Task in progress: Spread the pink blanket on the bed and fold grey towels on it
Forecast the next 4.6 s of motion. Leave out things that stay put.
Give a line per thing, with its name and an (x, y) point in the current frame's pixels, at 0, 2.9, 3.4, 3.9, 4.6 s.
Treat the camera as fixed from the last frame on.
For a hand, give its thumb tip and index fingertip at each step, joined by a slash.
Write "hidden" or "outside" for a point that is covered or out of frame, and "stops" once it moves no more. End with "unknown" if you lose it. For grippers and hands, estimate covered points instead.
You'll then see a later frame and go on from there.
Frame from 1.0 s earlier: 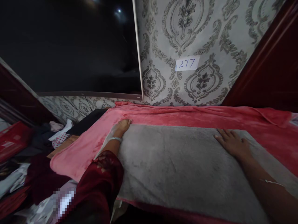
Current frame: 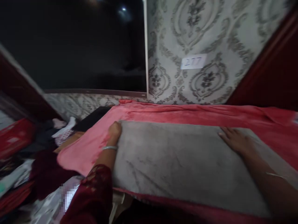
left hand: (119, 123)/(118, 126) (105, 154)/(103, 153) (97, 161)/(97, 161) (139, 148)/(139, 137) (176, 160)/(177, 145)

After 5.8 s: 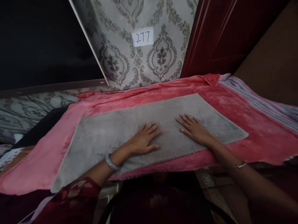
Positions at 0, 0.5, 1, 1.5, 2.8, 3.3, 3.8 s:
left hand: (158, 148)/(162, 131) (150, 165)/(159, 149) (201, 138)/(203, 125) (186, 168)/(196, 149) (103, 137)/(100, 128) (95, 133)/(91, 126) (78, 145)/(74, 139)
right hand: (180, 129)/(175, 119) (180, 128)/(175, 119) (199, 119)/(194, 112) (200, 119)/(194, 112) unknown

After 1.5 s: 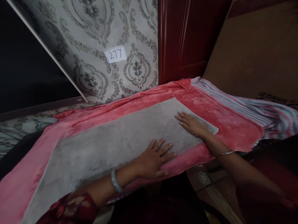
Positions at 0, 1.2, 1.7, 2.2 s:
left hand: (169, 177)/(177, 155) (84, 160)/(81, 150) (75, 156)/(71, 149) (54, 175)/(51, 168)

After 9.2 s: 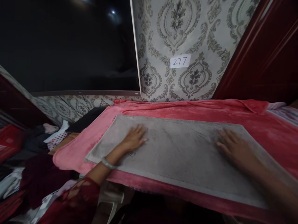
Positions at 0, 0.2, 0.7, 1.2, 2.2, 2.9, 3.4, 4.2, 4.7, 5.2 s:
left hand: (144, 139)/(145, 129) (155, 140)/(156, 130) (141, 128)/(141, 122) (129, 120)/(126, 116) (174, 138)/(174, 128) (126, 117)/(125, 115) (122, 117)/(120, 118) (148, 150)/(149, 139) (102, 145)/(106, 141) (128, 142)/(130, 134)
right hand: (212, 142)/(211, 131) (201, 144)/(198, 134) (219, 139)/(217, 131) (235, 138)/(235, 130) (178, 136)/(175, 128) (230, 129)/(232, 125) (232, 128)/(234, 125) (189, 154)/(186, 142) unknown

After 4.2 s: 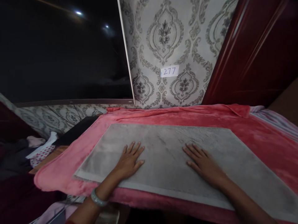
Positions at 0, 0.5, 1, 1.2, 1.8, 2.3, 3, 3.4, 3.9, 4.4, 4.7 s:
left hand: (143, 161)/(144, 148) (93, 158)/(98, 153) (122, 154)/(124, 145) (162, 169)/(167, 156) (156, 143)/(157, 133) (128, 127)/(126, 123) (114, 132)/(111, 128) (98, 152)/(97, 145) (87, 160)/(86, 161) unknown

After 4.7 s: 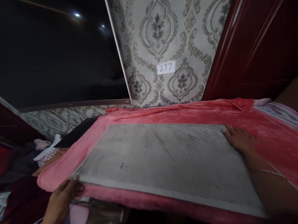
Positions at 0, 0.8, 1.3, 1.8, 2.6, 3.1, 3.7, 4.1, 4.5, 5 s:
left hand: (80, 178)/(78, 180) (80, 172)/(78, 169) (79, 173)/(79, 168) (118, 153)/(119, 142) (125, 146)/(122, 138) (171, 172)/(175, 155) (130, 131)/(129, 126) (116, 129)/(114, 125) (116, 129)/(112, 127) (162, 137)/(164, 130)
right hand: (224, 129)/(227, 126) (224, 129)/(226, 126) (224, 129)/(227, 126) (224, 129)/(226, 126) (219, 128)/(220, 126) (173, 157)/(166, 146) (210, 133)/(209, 126) (221, 132)/(222, 127) stops

